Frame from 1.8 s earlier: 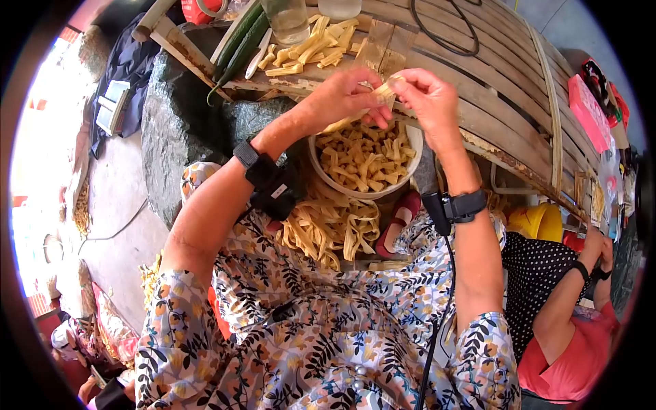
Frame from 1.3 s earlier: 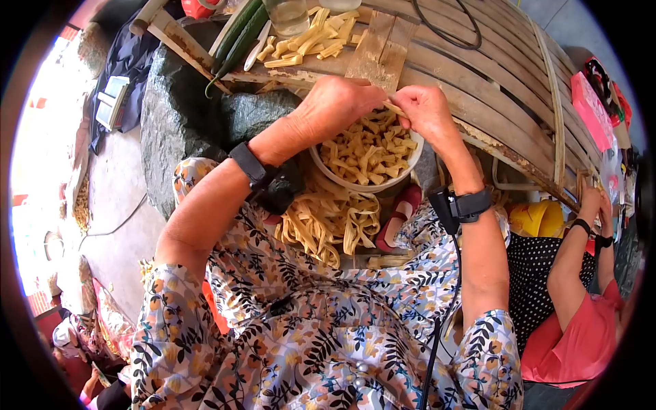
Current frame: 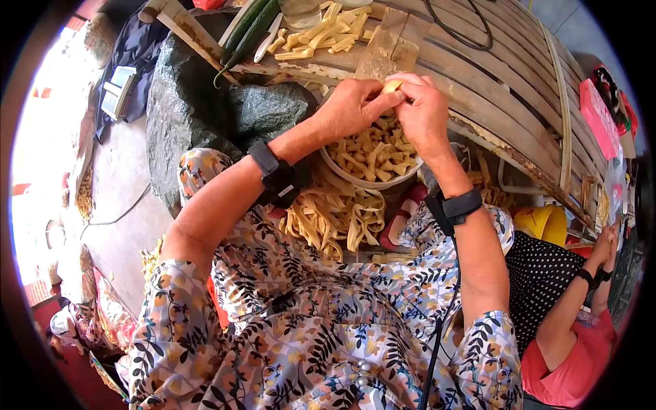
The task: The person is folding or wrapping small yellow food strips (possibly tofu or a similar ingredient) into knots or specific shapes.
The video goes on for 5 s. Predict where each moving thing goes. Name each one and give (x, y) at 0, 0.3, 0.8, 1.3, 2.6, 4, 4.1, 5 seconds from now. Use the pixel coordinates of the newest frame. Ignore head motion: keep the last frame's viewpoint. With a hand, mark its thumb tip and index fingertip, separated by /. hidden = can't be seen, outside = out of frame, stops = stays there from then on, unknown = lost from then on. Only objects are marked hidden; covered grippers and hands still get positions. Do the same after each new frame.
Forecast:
yellow tofu skin strip: (392, 87) (382, 91) (393, 91) (390, 100) (387, 43) (400, 127) (395, 119) (400, 104)
left hand: (397, 96)/(385, 104) (383, 76)/(390, 92) (380, 90)/(378, 106) (384, 101)/(381, 119) (372, 44)/(369, 53) (408, 132)/(411, 123) (395, 124)/(395, 113) (399, 103)/(406, 107)
right hand: (393, 94)/(391, 90) (404, 80)/(401, 77) (434, 73)/(428, 71) (426, 79)/(420, 79) (429, 47)/(427, 53) (400, 121)/(400, 124) (408, 122)/(407, 125) (398, 103)/(393, 91)

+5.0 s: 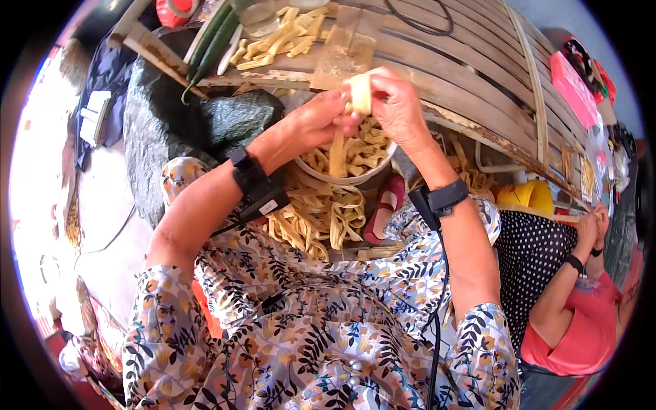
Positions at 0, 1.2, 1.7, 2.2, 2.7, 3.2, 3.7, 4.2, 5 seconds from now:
yellow tofu skin strip: (359, 97) (352, 86) (348, 90) (338, 94) (345, 86) (345, 90) (344, 91) (293, 62) (304, 78)
left hand: (358, 96)/(366, 100) (344, 88)/(353, 101) (333, 92)/(338, 109) (348, 104)/(343, 93) (344, 97)/(345, 95) (332, 96)/(340, 107) (333, 101)/(341, 107) (300, 65)/(318, 64) (309, 76)/(321, 80)
right hand: (357, 96)/(351, 85) (385, 62)/(379, 62) (354, 79)/(349, 84) (345, 89)/(361, 105) (368, 63)/(367, 79) (356, 81)/(353, 79) (369, 73)/(366, 71) (339, 96)/(331, 60) (307, 83)/(305, 79)

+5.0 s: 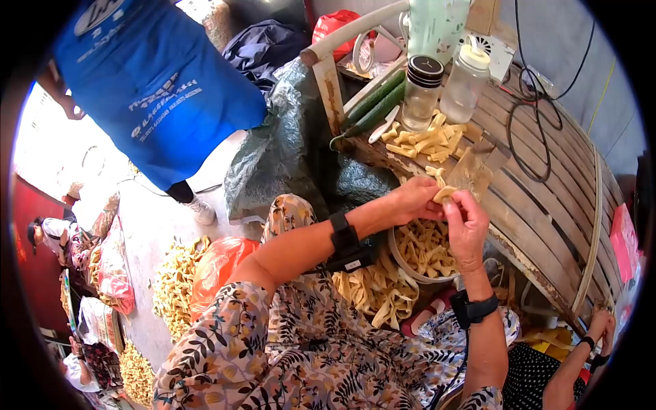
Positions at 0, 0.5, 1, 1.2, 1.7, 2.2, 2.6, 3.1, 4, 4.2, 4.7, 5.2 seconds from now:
yellow tofu skin strip: (443, 192) (435, 201) (437, 203) (435, 201) (434, 202) (443, 205) (436, 196) (460, 193) (450, 221) stops
left hand: (444, 191)/(449, 197) (445, 202)/(447, 211) (443, 213)/(444, 220) (441, 212)/(440, 219) (442, 208)/(446, 214) (450, 211)/(456, 215) (445, 181)/(457, 187) (455, 208)/(463, 214) (443, 223)/(453, 214) (444, 212)/(447, 205) (442, 222)/(449, 211) (438, 217)/(449, 210)
right hand: (448, 201)/(447, 197) (468, 200)/(473, 178) unknown

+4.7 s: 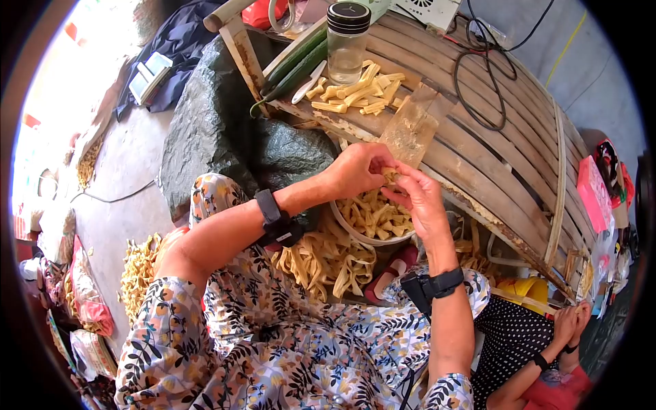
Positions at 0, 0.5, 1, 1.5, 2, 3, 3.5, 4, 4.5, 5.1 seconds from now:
yellow tofu skin strip: (390, 176) (388, 174) (394, 186) (389, 171) (384, 165) (381, 166) (382, 168) (402, 142) (420, 105) (400, 99)
left hand: (382, 180)/(388, 166) (376, 174)/(388, 165) (379, 188)/(381, 179) (376, 145)/(356, 160) (387, 165)/(394, 171) (380, 151)/(374, 159) (377, 152)/(372, 159) (392, 136)/(399, 138) (415, 100)/(417, 101) (403, 101)/(402, 102)
right hand: (399, 176)/(391, 169) (400, 179)/(390, 169) (400, 170)/(388, 179) (405, 174)/(397, 185) (398, 177)/(392, 185) (398, 186)/(388, 197) (402, 177)/(388, 186) (430, 150)/(422, 145) (443, 115)/(439, 113) (440, 122)/(439, 121)

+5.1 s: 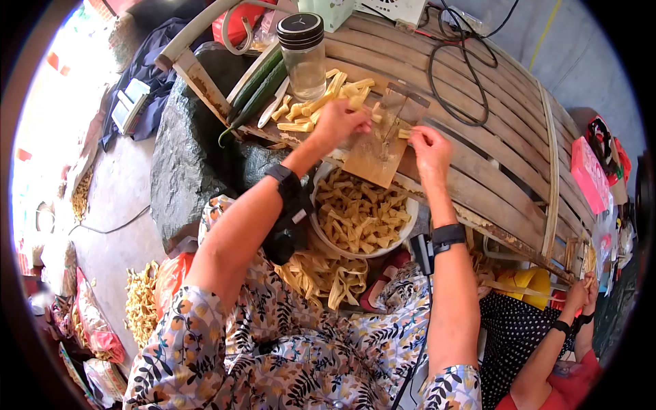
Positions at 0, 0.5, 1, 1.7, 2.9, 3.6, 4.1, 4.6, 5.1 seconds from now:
yellow tofu skin strip: (367, 111) (340, 213) hidden hidden hidden hidden hidden hidden hidden
long yellow tofu skin strip: hidden hidden hidden (322, 248) (341, 200) (335, 220) (370, 216) (365, 212) (375, 198)
left hand: (370, 112)/(370, 112) (351, 173)/(352, 174) (325, 196)/(323, 204) (328, 200)/(327, 206) (342, 212)/(345, 208) (357, 213)/(347, 221) (368, 218)/(373, 220) (368, 203)/(363, 199) (372, 197)/(374, 206)
right hand: (414, 129)/(412, 127) (392, 204)/(389, 204) (330, 266)/(331, 257) (322, 248)/(326, 245) (390, 230)/(387, 222) (344, 262)/(337, 257) (358, 220)/(361, 201) (361, 207)/(361, 207) (415, 184)/(411, 177)

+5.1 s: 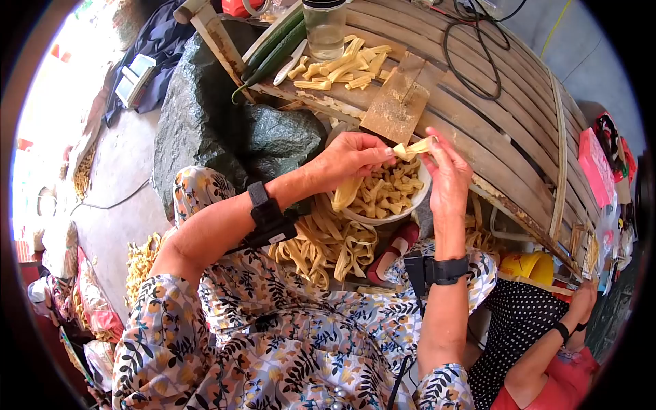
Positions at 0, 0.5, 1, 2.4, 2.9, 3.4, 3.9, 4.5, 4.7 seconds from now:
long yellow tofu skin strip: (395, 153) (383, 155) (381, 155) (393, 98) (400, 74) (348, 114) (394, 133) (400, 136) (391, 151)
left hand: (392, 150)/(393, 161) (380, 158)/(380, 164) (380, 158)/(382, 163) (388, 95)/(388, 103) (397, 74)/(395, 81) (383, 71)/(382, 79) (389, 138)/(387, 135) (390, 138)/(387, 153) (397, 151)/(399, 178)
right hand: (435, 140)/(430, 135) (412, 143)/(404, 139) (385, 153)/(384, 144) (444, 98)/(430, 100) (449, 89)/(437, 90) (445, 104)/(434, 111) (425, 135)/(420, 134) (430, 148)/(393, 142) (392, 147)/(389, 131)

